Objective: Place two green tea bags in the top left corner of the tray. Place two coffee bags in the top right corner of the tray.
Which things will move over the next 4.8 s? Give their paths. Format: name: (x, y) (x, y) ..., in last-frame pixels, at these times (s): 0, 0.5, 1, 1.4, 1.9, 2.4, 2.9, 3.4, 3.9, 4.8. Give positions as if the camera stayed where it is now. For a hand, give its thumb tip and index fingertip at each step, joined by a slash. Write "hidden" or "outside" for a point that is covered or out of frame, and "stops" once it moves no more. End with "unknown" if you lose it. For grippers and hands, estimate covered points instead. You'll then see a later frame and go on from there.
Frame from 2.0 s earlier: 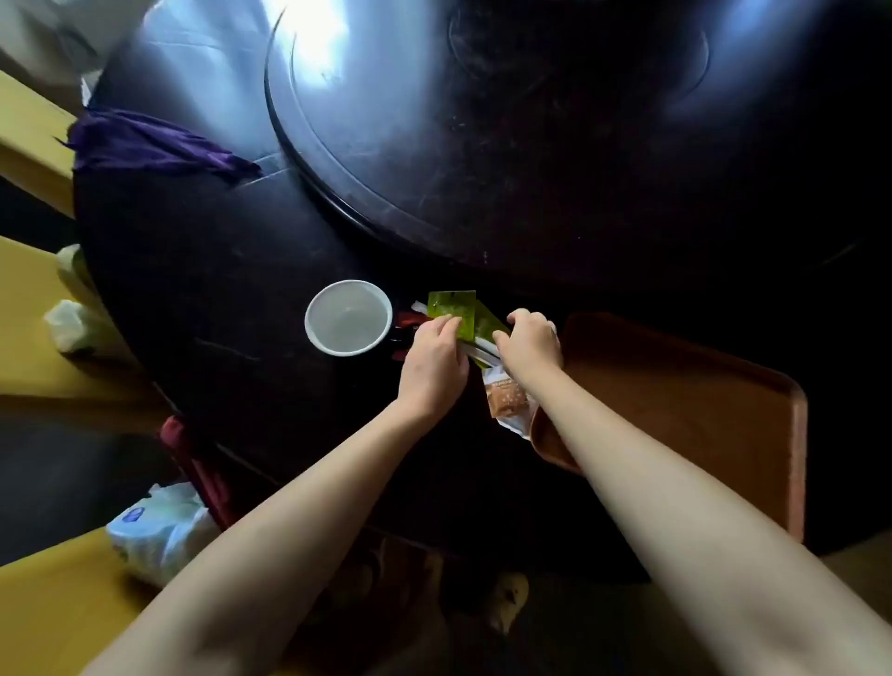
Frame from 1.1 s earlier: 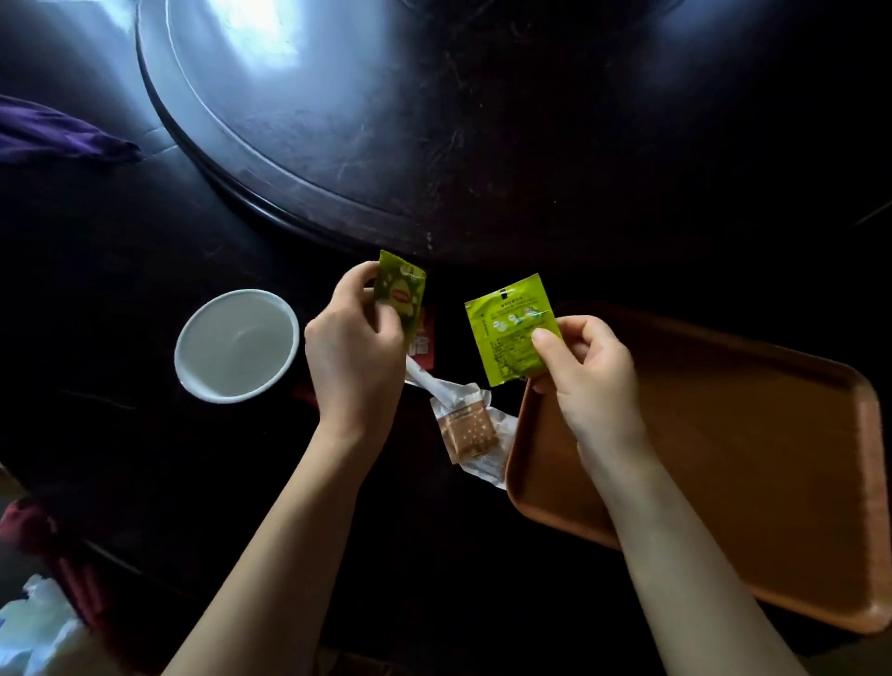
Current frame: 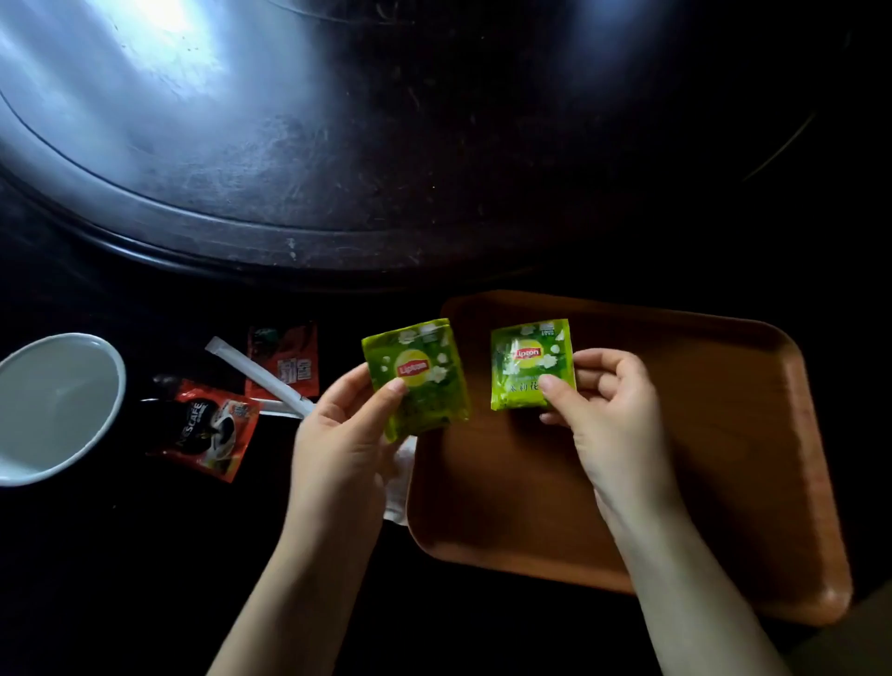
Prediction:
green Lipton tea bag: (532, 364) (493, 345) stops
green Lipton tea bag: (415, 376) (401, 378) (467, 375) (568, 350) (564, 348) (560, 351) (567, 353) stops
red Nescafe coffee sachet: (283, 360) (283, 360) (283, 360) (283, 360) (283, 360) (283, 360) (283, 360) (271, 354) (271, 346) (370, 393)
red Nescafe coffee sachet: (208, 428) (208, 428) (208, 428) (208, 428) (208, 428) (208, 428) (228, 413) (231, 410) (231, 410) (356, 427)
left hand: (406, 379)/(408, 356) (390, 378)/(390, 359) (456, 379)/(453, 351) (434, 378)/(424, 337) (430, 384)/(436, 350) (430, 394)/(438, 360) (265, 461)/(224, 414) (229, 458)/(229, 448) (237, 462)/(239, 463) (306, 368)/(339, 374)
right hand: (542, 372)/(571, 352) (510, 349)/(536, 331) (489, 385)/(488, 379) (594, 353)/(597, 347) (598, 346)/(622, 333) (545, 374)/(568, 341) (316, 372)/(344, 356) (314, 374)/(326, 344) (295, 363)/(317, 342) (457, 424)/(387, 358)

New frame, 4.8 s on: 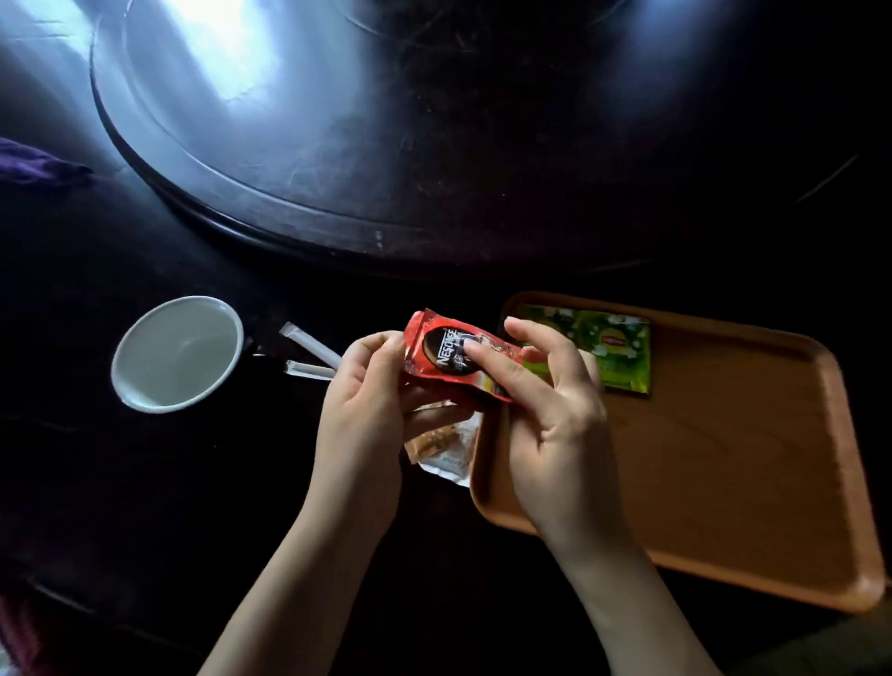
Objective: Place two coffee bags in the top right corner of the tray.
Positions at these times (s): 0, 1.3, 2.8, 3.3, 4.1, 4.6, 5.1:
red Nescafe coffee sachet: (460, 354) (723, 374) (683, 361) stops
red Nescafe coffee sachet: (435, 389) (582, 377) (722, 409) (774, 401) (746, 370) (754, 365) (754, 375)
left hand: (408, 331)/(433, 338) (582, 381)/(571, 346) (701, 396)/(692, 372) (714, 420)/(715, 387) (490, 388)/(497, 341) (468, 379)/(476, 343) (367, 397)/(383, 368)
right hand: (525, 390)/(472, 328) (737, 373)/(754, 372) (766, 421)/(747, 404) (793, 416)/(821, 407) (795, 371)/(797, 367) (754, 370)/(764, 355) (426, 415)/(450, 374)

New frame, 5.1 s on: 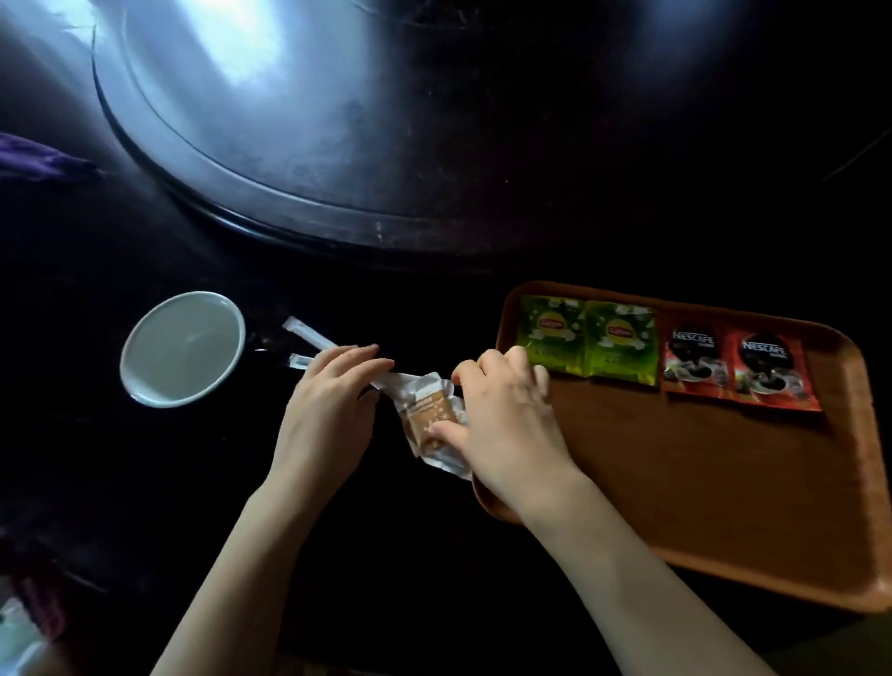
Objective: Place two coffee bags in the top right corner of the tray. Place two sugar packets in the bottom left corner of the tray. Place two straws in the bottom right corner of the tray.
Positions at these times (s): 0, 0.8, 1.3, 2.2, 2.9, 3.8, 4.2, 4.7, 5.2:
brown and white sugar packet: (428, 415) (405, 392) (443, 391) (451, 419) (493, 415) (618, 454) (604, 456) stops
brown and white sugar packet: (452, 453) (442, 428) (513, 413) (564, 435) (543, 449) (551, 449) (551, 445) (556, 445) (554, 452)
left hand: (370, 391)/(386, 361) (411, 385)/(394, 371) (464, 396)/(480, 385) (458, 419)/(471, 393) (507, 427)/(498, 393) (551, 471)/(552, 426) (545, 479)/(554, 442) (545, 459)/(546, 420) (351, 393)/(373, 366)
right hand: (428, 409)/(452, 368) (447, 405)/(434, 400) (491, 413)/(497, 374) (578, 418)/(583, 422) (559, 409)/(552, 409) (633, 449)/(635, 440) (618, 453)/(649, 424) (592, 463)/(623, 426) (413, 383)/(420, 360)

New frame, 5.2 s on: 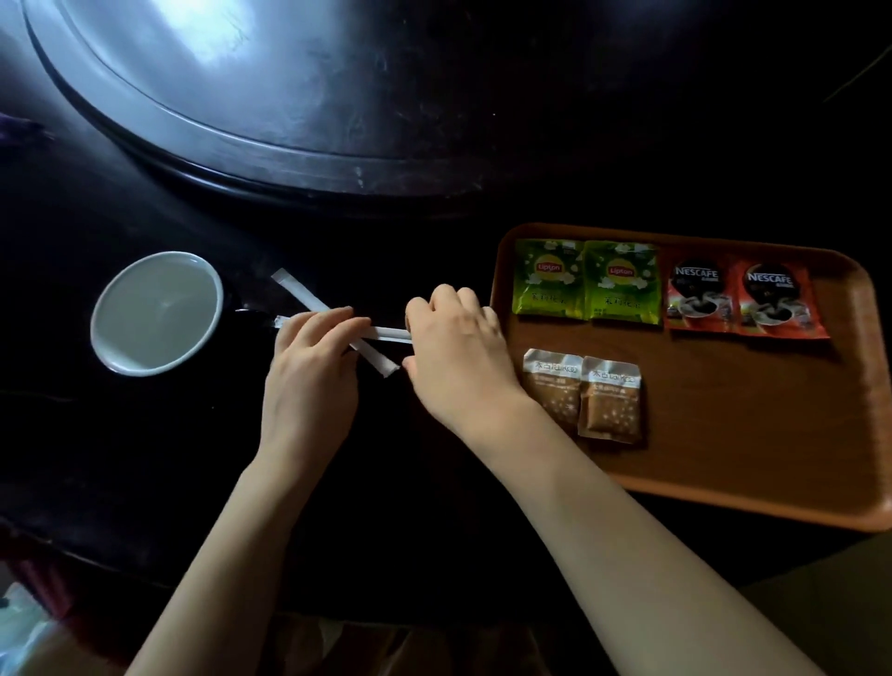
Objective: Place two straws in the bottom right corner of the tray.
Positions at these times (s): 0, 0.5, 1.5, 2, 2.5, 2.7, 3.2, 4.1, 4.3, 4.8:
white paper-wrapped straw: (374, 332) (392, 341) (727, 362) (809, 391) (769, 399) (758, 397) (768, 391) stops
white paper-wrapped straw: (332, 318) (321, 322) (521, 366) (543, 384) (507, 356) (509, 370) (587, 373) (646, 436) stops
left hand: (343, 352)/(363, 323) (365, 335)/(368, 333) (648, 351)/(641, 352) (715, 393)/(701, 385) (654, 314)/(668, 326) (637, 331)/(670, 329) (733, 353)/(756, 346) (577, 330)/(587, 317) (511, 336)/(507, 306) (507, 333)/(493, 292)
right hand: (407, 337)/(413, 313) (422, 318)/(422, 312) (795, 356)/(779, 346) outside (868, 394)/(871, 386) (867, 393)/(864, 387) (754, 429)/(747, 427) (835, 433)/(823, 433) (825, 436)/(820, 438) (848, 427)/(847, 406)

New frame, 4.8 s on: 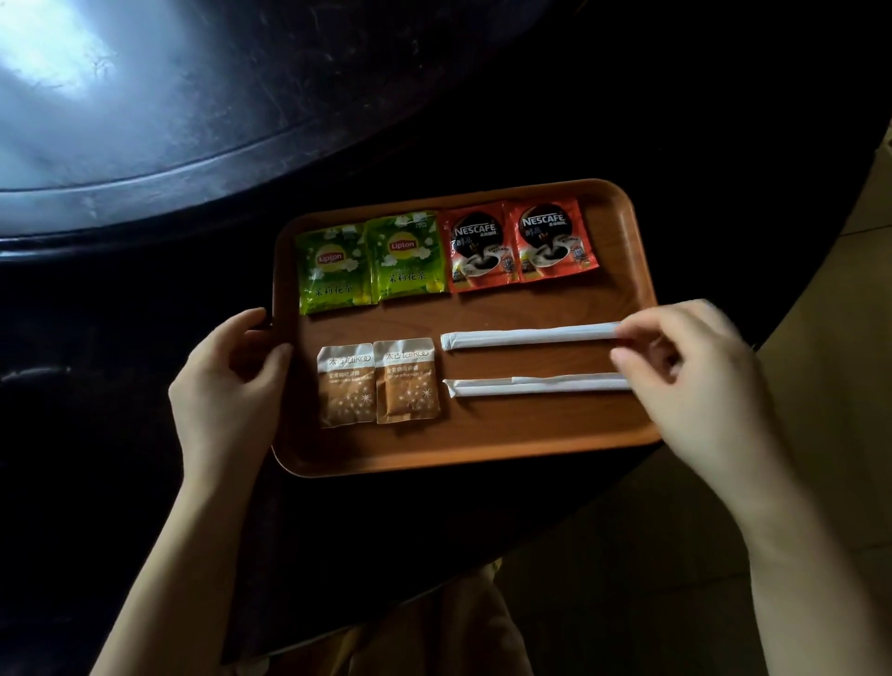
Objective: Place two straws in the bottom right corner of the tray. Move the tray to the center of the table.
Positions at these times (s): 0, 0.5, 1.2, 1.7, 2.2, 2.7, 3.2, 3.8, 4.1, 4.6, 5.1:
white paper-wrapped straw: (539, 385) (367, 116) stops
brown rectangular tray: (466, 326) (469, 326) (471, 332) (475, 250) outside outside (191, 3) (196, 23) (199, 31) stops
left hand: (286, 340)/(263, 300) (279, 344)/(279, 316) (286, 349)/(280, 328) (229, 306)/(214, 271) outside outside outside/(26, 12) (12, 83)/(32, 33) outside outside outside
right hand: (620, 350)/(618, 329) (655, 335)/(657, 309) (682, 340)/(691, 329) (774, 231)/(801, 203) outside outside (388, 11)/(382, 2) (385, 30)/(402, 24) outside outside outside

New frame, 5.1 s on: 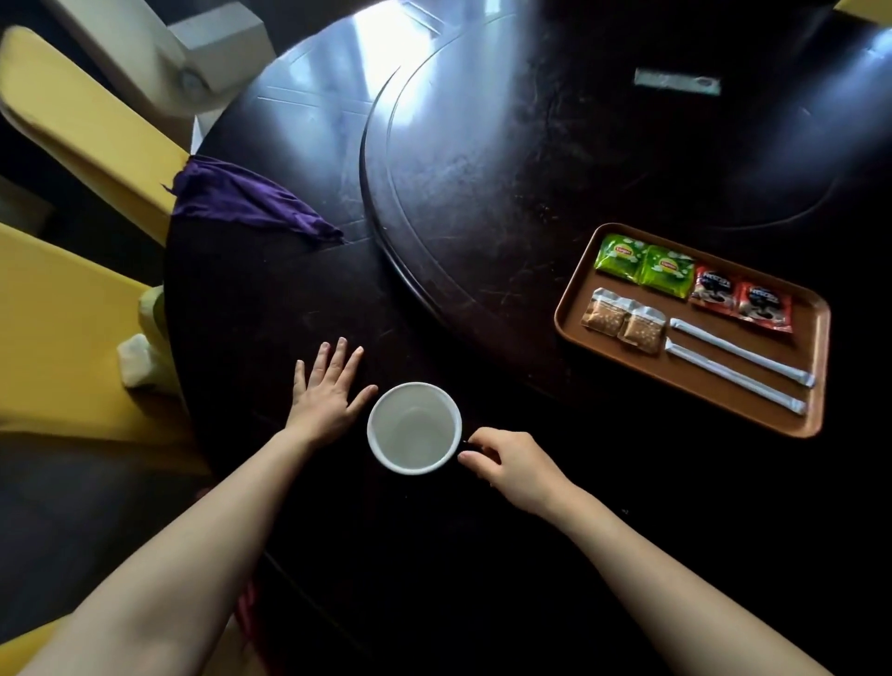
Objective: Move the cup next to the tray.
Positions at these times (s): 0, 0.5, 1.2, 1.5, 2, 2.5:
dark cup with white interior: (414, 428) (416, 429) (516, 243) (529, 224) (528, 233) (526, 232)
right hand: (460, 456)/(461, 461) (467, 441)/(464, 425) (557, 277)/(558, 262) (564, 250)/(572, 239) (566, 256)/(572, 241) (561, 256)/(568, 246)

